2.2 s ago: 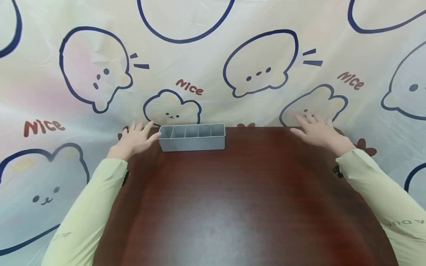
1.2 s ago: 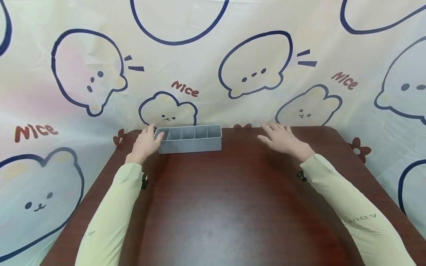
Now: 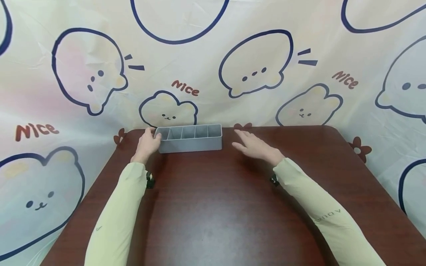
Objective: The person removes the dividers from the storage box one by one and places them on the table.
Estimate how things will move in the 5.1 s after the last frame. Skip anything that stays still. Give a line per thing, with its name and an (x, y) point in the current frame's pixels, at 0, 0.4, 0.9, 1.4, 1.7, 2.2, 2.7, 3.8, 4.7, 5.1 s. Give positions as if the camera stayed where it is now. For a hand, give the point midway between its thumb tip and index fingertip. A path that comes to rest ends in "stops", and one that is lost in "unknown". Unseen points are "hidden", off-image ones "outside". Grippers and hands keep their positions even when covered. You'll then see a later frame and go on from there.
gray rectangular storage box: (189, 139) (188, 139) (188, 140) (189, 141) (189, 141) (190, 142) (192, 143) (195, 145) (198, 145) (200, 145)
gray square plastic divider: (170, 134) (169, 134) (168, 135) (169, 137) (169, 137) (171, 138) (171, 139) (175, 141) (178, 141) (179, 141)
left hand: (152, 131) (149, 133) (150, 136) (148, 137) (149, 137) (151, 139) (152, 139) (156, 142) (159, 142) (160, 141)

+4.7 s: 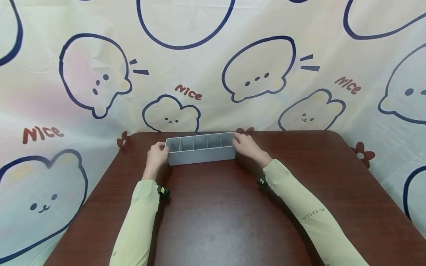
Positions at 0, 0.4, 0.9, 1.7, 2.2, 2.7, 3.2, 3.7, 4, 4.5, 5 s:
gray rectangular storage box: (201, 149) (202, 148) (204, 149) (210, 150) (212, 150) (214, 149) (218, 149) (220, 149) (222, 148) (226, 148) (231, 147)
gray square plastic divider: (181, 145) (182, 145) (184, 145) (190, 145) (192, 145) (194, 145) (197, 144) (200, 143) (201, 143) (205, 142) (210, 142)
left hand: (162, 145) (163, 144) (165, 144) (171, 144) (173, 144) (176, 144) (179, 142) (182, 142) (184, 141) (187, 141) (192, 141)
right hand: (228, 136) (229, 137) (231, 138) (237, 138) (239, 139) (241, 138) (245, 138) (248, 138) (249, 138) (253, 138) (258, 137)

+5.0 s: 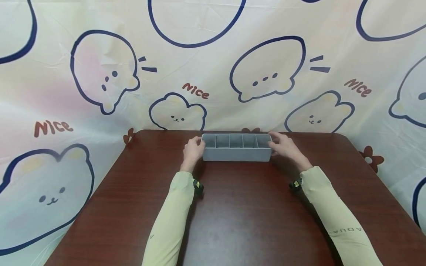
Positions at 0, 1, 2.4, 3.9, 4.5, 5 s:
gray rectangular storage box: (237, 147) (246, 148) (252, 148) stops
gray square plastic divider: (216, 141) (225, 141) (231, 141) stops
left hand: (198, 139) (208, 139) (214, 138) (214, 131) (224, 133) (224, 135)
right hand: (264, 138) (275, 138) (281, 139) stops

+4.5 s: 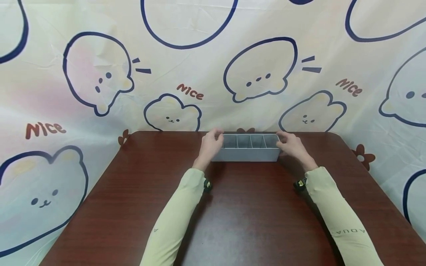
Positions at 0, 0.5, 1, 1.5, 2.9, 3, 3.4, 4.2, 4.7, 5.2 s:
left hand: (219, 133) (219, 135) (220, 137) (222, 139) (221, 143) (221, 143) (220, 138) (220, 137) (220, 137) (219, 133)

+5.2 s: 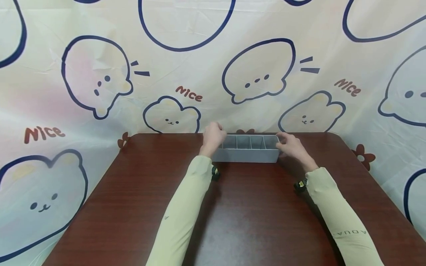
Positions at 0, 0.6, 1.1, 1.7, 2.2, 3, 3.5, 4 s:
gray square plastic divider: (222, 140) (221, 139) (221, 138) (222, 134) (222, 132) (218, 140) (219, 145) (225, 152)
left hand: (218, 135) (214, 132) (214, 131) (214, 125) (213, 124) (208, 132) (208, 136) (217, 143)

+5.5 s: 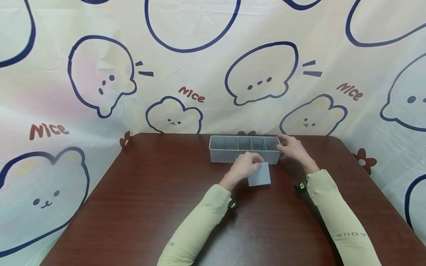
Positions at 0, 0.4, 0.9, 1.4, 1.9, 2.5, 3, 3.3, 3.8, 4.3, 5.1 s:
gray square plastic divider: (259, 174) (265, 180) (269, 186) (270, 190) stops
left hand: (258, 163) (265, 169) (268, 175) (269, 180) (270, 179) (268, 169) (261, 160) (256, 157) (245, 146) (242, 140) (237, 137)

